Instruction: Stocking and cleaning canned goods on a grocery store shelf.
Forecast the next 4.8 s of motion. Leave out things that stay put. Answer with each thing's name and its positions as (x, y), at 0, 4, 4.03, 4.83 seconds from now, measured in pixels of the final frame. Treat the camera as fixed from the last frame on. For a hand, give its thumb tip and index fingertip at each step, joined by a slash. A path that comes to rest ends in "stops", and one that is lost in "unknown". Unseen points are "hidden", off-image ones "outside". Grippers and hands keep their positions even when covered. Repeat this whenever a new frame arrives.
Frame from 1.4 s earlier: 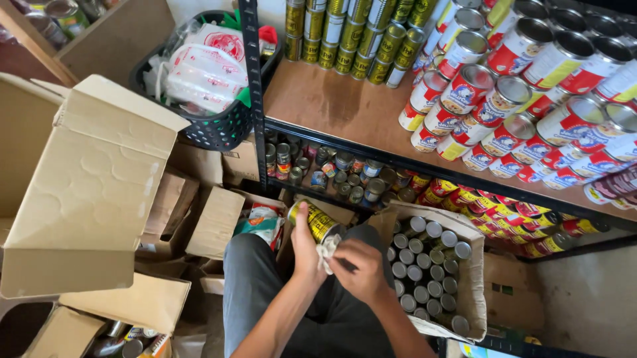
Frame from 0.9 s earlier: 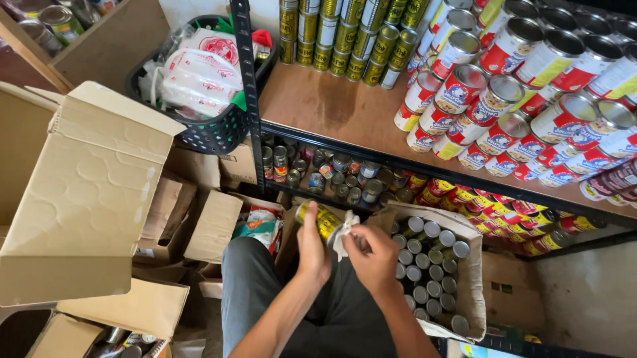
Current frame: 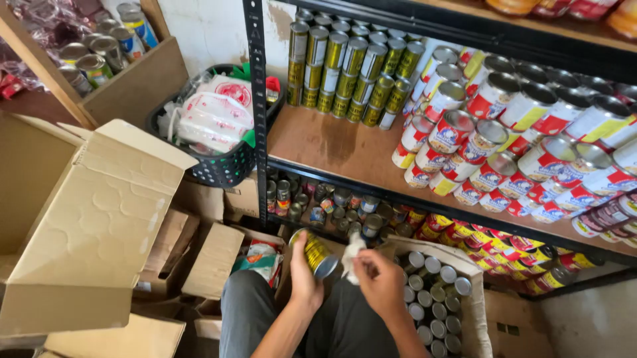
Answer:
white wiping cloth: (351, 259) (323, 283) (323, 283) outside
right hand: (352, 267)/(354, 260) (340, 249)/(339, 234) (341, 267)/(339, 248) outside

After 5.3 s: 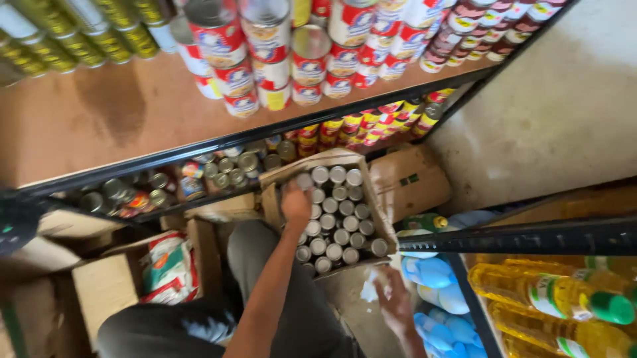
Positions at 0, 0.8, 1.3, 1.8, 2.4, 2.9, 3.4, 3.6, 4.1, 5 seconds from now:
white wiping cloth: (372, 285) (212, 306) (205, 327) (203, 308) (193, 312) (189, 315) (196, 306) (180, 316) (197, 306) (173, 336)
yellow-green labelled can: (302, 184) (217, 299) (206, 307) (204, 308) (191, 307) (193, 307) (193, 305) (186, 308) (195, 306) (180, 303)
left hand: (311, 188)/(294, 180) (239, 293)/(218, 282) (215, 300)/(197, 293) (211, 301)/(192, 294) (197, 302)/(181, 293) (201, 304)/(187, 290) (201, 300)/(184, 291) (197, 301)/(183, 291) (205, 304)/(186, 294) (156, 300)/(175, 291)
right hand: (374, 283)/(379, 269) (223, 320)/(212, 316) (208, 329)/(199, 328) (201, 317)/(198, 310) (197, 315)/(189, 311) (193, 320)/(185, 316) (194, 310)/(191, 303) (187, 324)/(177, 325) (196, 311)/(193, 303) outside/(175, 336)

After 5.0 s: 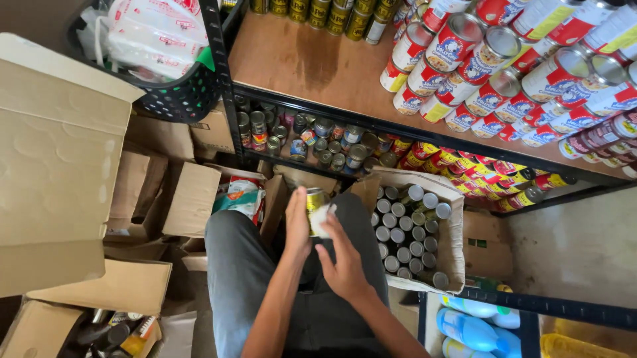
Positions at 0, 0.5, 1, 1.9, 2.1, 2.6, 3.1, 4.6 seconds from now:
white wiping cloth: (320, 221) (316, 220) (318, 223) (336, 190) (333, 211) (336, 197) (344, 192) (331, 215)
left hand: (305, 192)/(317, 195) (292, 189)/(309, 193) (300, 189)/(312, 195) (323, 193)/(328, 192) (311, 192)/(316, 191) (320, 191)/(325, 198) (317, 190)/(328, 198) (304, 191)/(328, 202)
right hand: (318, 245)/(324, 221) (307, 259)/(318, 219) (303, 268)/(321, 224) (317, 231)/(337, 197) (314, 253)/(334, 214) (314, 238)/(335, 201) (325, 231)/(342, 199) (320, 249)/(336, 217)

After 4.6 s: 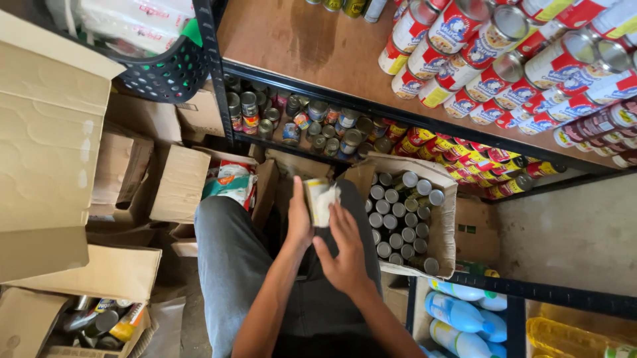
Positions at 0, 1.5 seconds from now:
left hand: (297, 179)/(321, 190) (282, 179)/(305, 186)
right hand: (314, 239)/(330, 206) (326, 211)/(324, 208)

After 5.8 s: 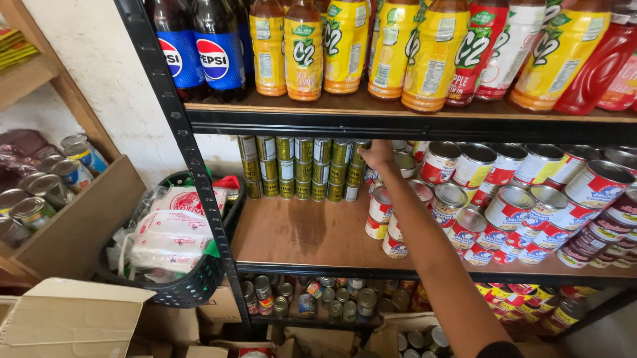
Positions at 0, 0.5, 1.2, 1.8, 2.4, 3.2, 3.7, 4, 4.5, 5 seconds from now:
white wiping cloth: hidden hidden (327, 236) (308, 238) (285, 233) (297, 234) hidden hidden hidden hidden
green can with white label panel: hidden hidden (377, 169) (352, 208) (351, 226) (345, 228) (344, 234) stops
yellow-green labelled can: hidden hidden (341, 222) (329, 231) stops
right hand: (358, 151)/(370, 138) (364, 158)/(379, 152) (366, 160)/(376, 171) (342, 210)/(356, 210) (338, 229)/(352, 228) (334, 232)/(348, 228) (350, 223)/(363, 211) (351, 174)/(371, 164) (351, 178)/(366, 173) (351, 179)/(366, 173)

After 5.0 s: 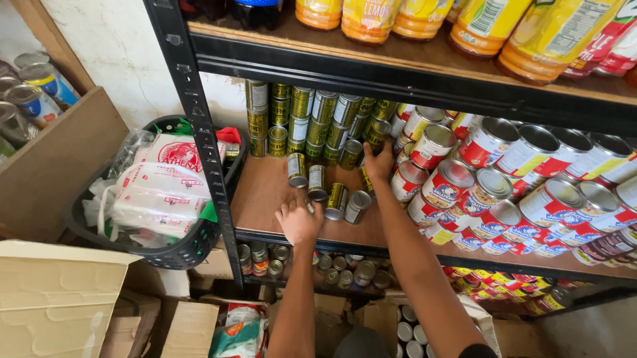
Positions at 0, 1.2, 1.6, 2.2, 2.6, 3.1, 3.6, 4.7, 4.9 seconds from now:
yellow-green labelled can: (366, 179) (366, 179) (366, 179) (367, 172) (365, 172) (363, 137) (357, 128) stops
right hand: (365, 142)/(382, 138) (384, 103)/(390, 105) (386, 106)/(392, 104) (371, 171)/(375, 171) (368, 181)/(372, 179) (360, 143)/(373, 123) (353, 131)/(364, 109) (354, 136)/(360, 119) (354, 137)/(361, 121)

